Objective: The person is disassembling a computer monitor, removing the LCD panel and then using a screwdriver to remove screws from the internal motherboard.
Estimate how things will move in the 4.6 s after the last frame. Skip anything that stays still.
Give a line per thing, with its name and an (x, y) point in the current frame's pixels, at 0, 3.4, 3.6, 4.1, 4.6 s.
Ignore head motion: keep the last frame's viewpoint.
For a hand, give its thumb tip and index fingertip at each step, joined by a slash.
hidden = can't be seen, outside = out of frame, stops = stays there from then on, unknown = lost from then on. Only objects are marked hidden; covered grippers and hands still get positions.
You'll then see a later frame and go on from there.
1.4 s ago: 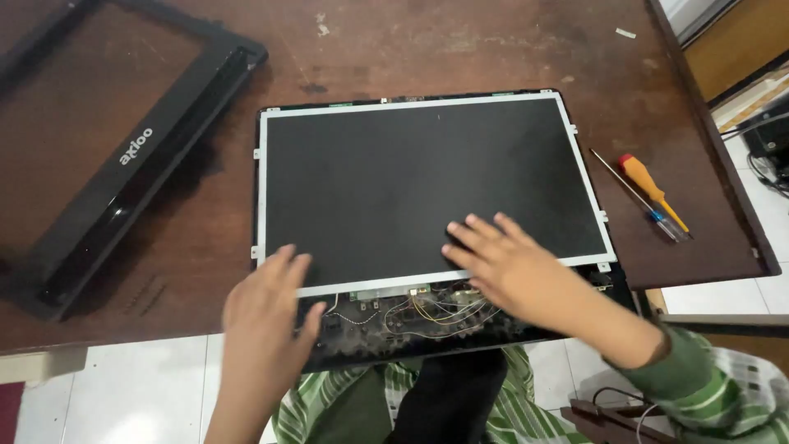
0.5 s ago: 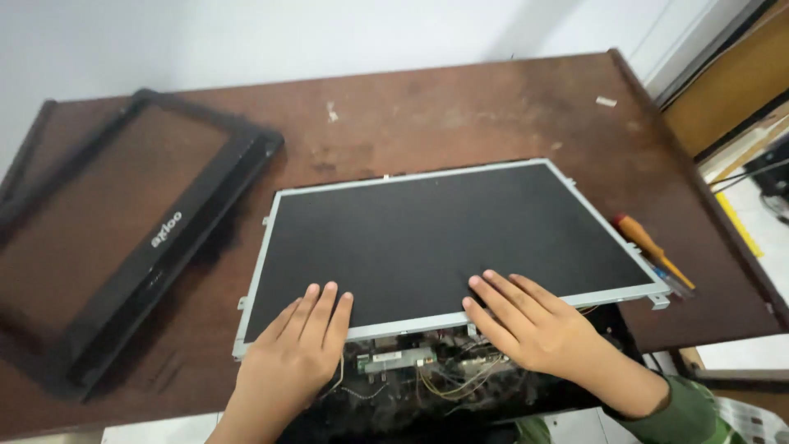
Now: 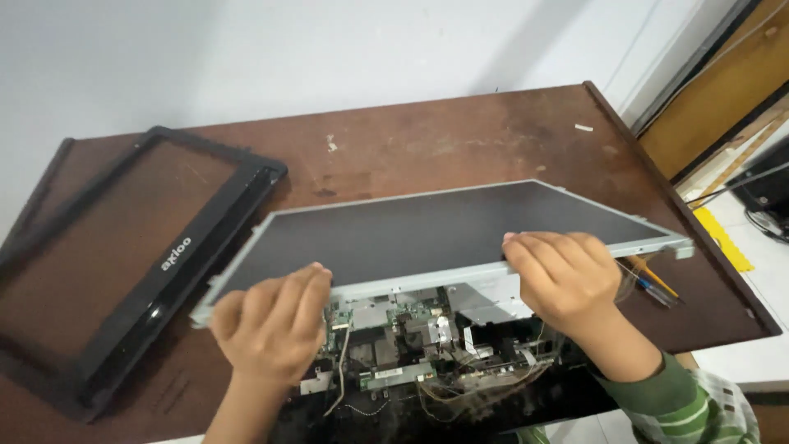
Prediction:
LCD panel with silver frame: (425, 241) (433, 277) (427, 263) (432, 244) (432, 241)
thin multicolored wire cable: (487, 388) (604, 322) (547, 318) (445, 425) (445, 425)
gray display cable: (341, 368) (341, 368) (341, 368) (372, 402) (379, 400)
left hand: (311, 270)/(320, 265) (290, 257)/(257, 238) (289, 245)/(253, 240) (304, 215)/(269, 211) (304, 224)/(271, 217)
right hand: (521, 237)/(509, 242) (598, 248)/(612, 265) (543, 262)/(561, 266) (377, 327)/(350, 329) (362, 332)/(351, 330)

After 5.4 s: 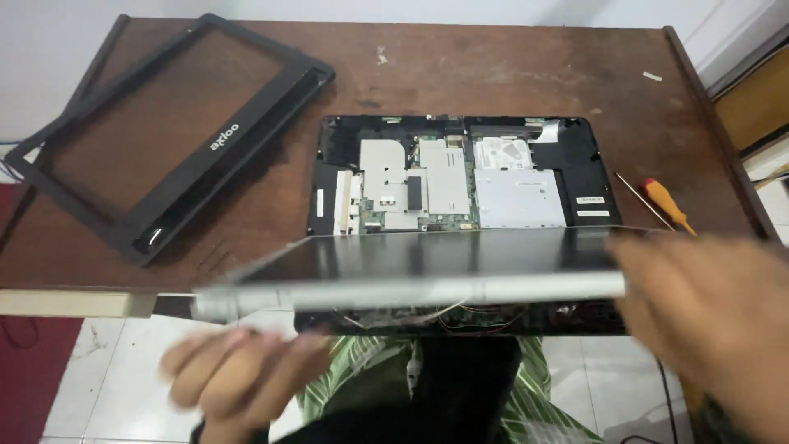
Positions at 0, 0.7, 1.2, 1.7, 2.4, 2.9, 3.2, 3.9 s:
LCD panel with silver frame: (450, 265) (482, 318) (287, 163) (207, 154) (219, 165) (210, 159) (208, 164) (208, 138)
left hand: (324, 318)/(296, 318) outside (145, 307)/(149, 301) (62, 252)/(74, 227) (36, 248)/(73, 235) (69, 238)/(63, 242) (51, 243)/(46, 240) (7, 288)/outside

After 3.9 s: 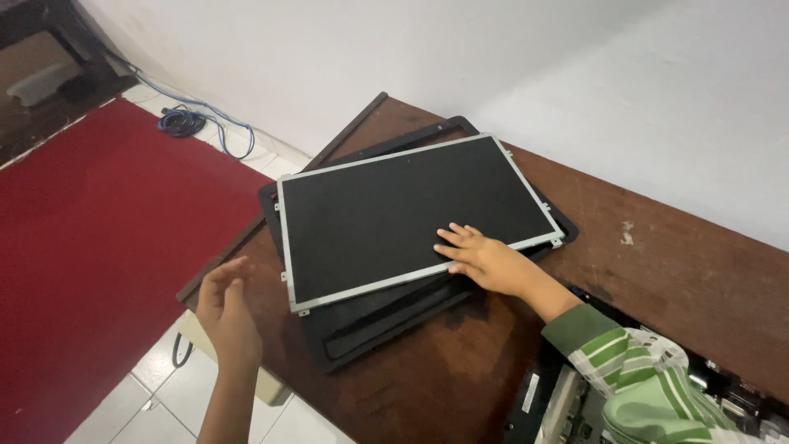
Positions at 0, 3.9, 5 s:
LCD panel with silver frame: (407, 216) (362, 237) (362, 237)
orange screwdriver with red cap: hidden outside (725, 439)
left hand: (237, 283)/(241, 263) (406, 422)/(425, 388) outside/(482, 421)
right hand: (452, 268)/(438, 248) outside outside/(754, 441)

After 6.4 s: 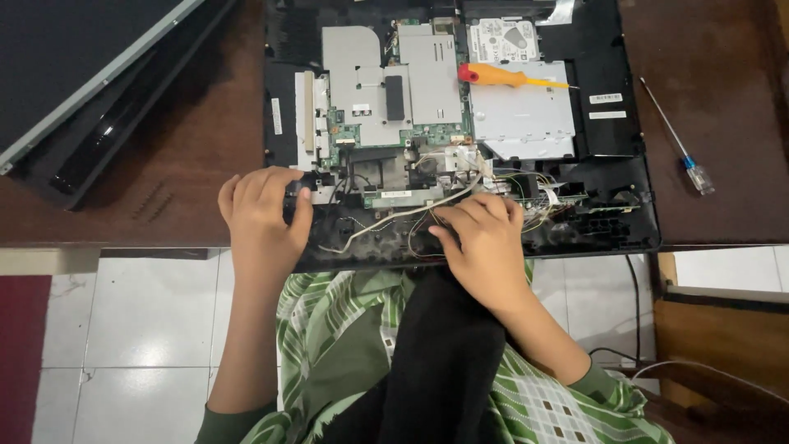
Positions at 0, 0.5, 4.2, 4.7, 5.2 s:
screwdriver with clear blue handle: (684, 154) (684, 154) (684, 154) (683, 160) (691, 174)
thin multicolored wire cable: (432, 234) (431, 232) (689, 139) (718, 120) (718, 120)
right hand: (430, 228)/(437, 212) (446, 220)/(435, 213) (767, 172)/(765, 160) (679, 195)/(695, 172) (694, 189)/(699, 189)

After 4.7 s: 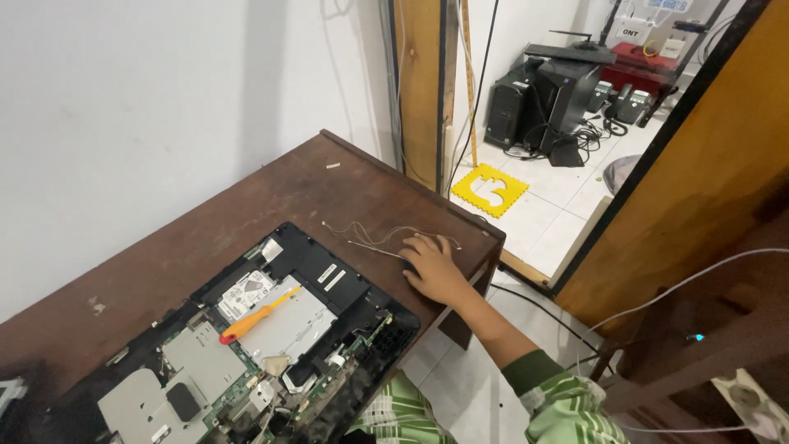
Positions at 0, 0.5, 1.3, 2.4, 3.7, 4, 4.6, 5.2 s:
screwdriver with clear blue handle: (388, 253) (400, 256) (350, 262) (350, 262) (376, 402) (384, 405) (383, 421) (376, 414)
black monitor chassis with motherboard: (240, 364) (240, 364) (225, 374) (222, 373) (233, 365) (231, 366) (227, 367) (212, 371)
right hand: (407, 271)/(403, 251) (409, 262)/(412, 258) (331, 327)/(312, 315) (308, 330)/(298, 328) (386, 429)/(379, 404) (392, 432)/(385, 406) (390, 441)/(385, 432) (382, 431)/(371, 436)

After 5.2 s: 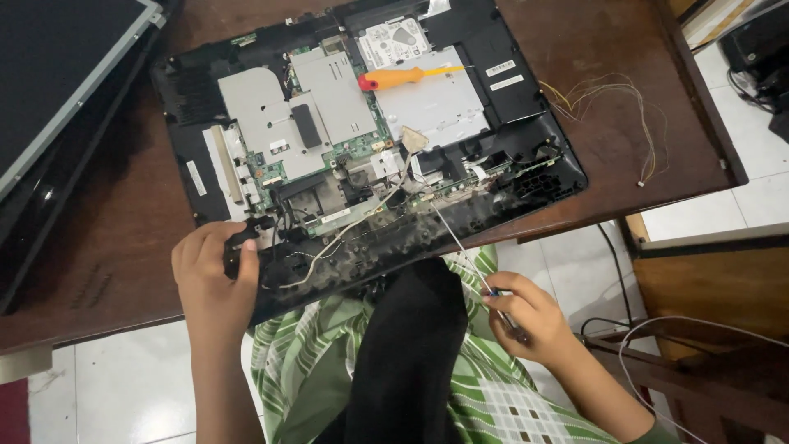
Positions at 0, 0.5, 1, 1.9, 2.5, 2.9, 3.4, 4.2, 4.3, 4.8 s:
screwdriver with clear blue handle: (486, 284) (482, 282) (494, 275) (478, 269) (481, 277) (489, 280) (484, 286) (518, 263) (531, 268) (540, 247)
left hand: (250, 243)/(242, 232) (250, 242)/(244, 233) (249, 243)/(243, 233) (265, 249)/(245, 232) (267, 252)/(244, 230) stops
right hand: (490, 302)/(481, 300) (484, 299)/(481, 299) (493, 285)/(493, 290) (475, 294)/(476, 285) (481, 300)/(480, 296) (488, 296)/(490, 293) (480, 299)/(479, 295) (513, 273)/(516, 268) (525, 271)/(527, 269) (539, 256)/(541, 258)

